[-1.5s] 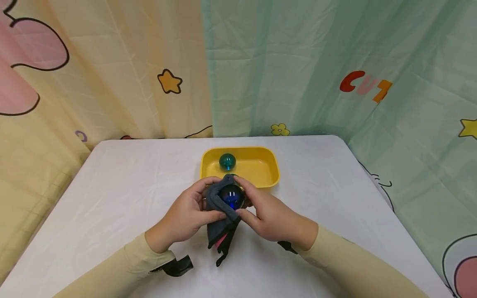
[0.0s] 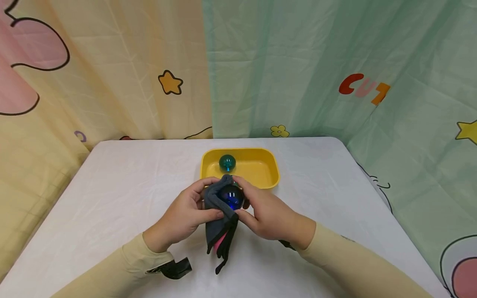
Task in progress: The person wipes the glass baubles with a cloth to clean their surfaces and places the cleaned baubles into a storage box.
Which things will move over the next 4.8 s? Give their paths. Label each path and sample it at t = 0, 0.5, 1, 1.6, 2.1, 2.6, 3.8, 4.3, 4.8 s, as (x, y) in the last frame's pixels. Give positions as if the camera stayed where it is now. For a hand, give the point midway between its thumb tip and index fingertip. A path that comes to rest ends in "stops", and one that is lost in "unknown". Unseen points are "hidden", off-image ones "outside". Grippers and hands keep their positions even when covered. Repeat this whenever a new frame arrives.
blue glass ball: (231, 197) (232, 199) (230, 197) (229, 196) (230, 199) (228, 197) (257, 163) stops
dark gray cloth: (218, 216) (219, 218) (218, 215) (217, 214) (217, 218) (216, 216) (131, 182) (170, 198) (170, 197)
left hand: (222, 198) (223, 201) (222, 198) (219, 198) (221, 201) (219, 198) (138, 170) (178, 190) (182, 196)
right hand: (229, 199) (231, 201) (232, 200) (230, 199) (230, 199) (229, 199) (255, 165) stops

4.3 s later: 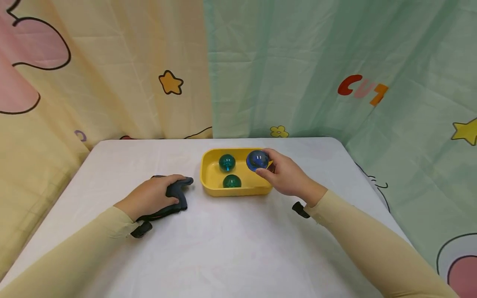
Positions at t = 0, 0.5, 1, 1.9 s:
blue glass ball: (258, 161) (255, 160) (249, 160) (247, 168)
left hand: (179, 189) (182, 195) (181, 195) (183, 200)
right hand: (255, 162) (253, 163) (249, 164) (246, 170)

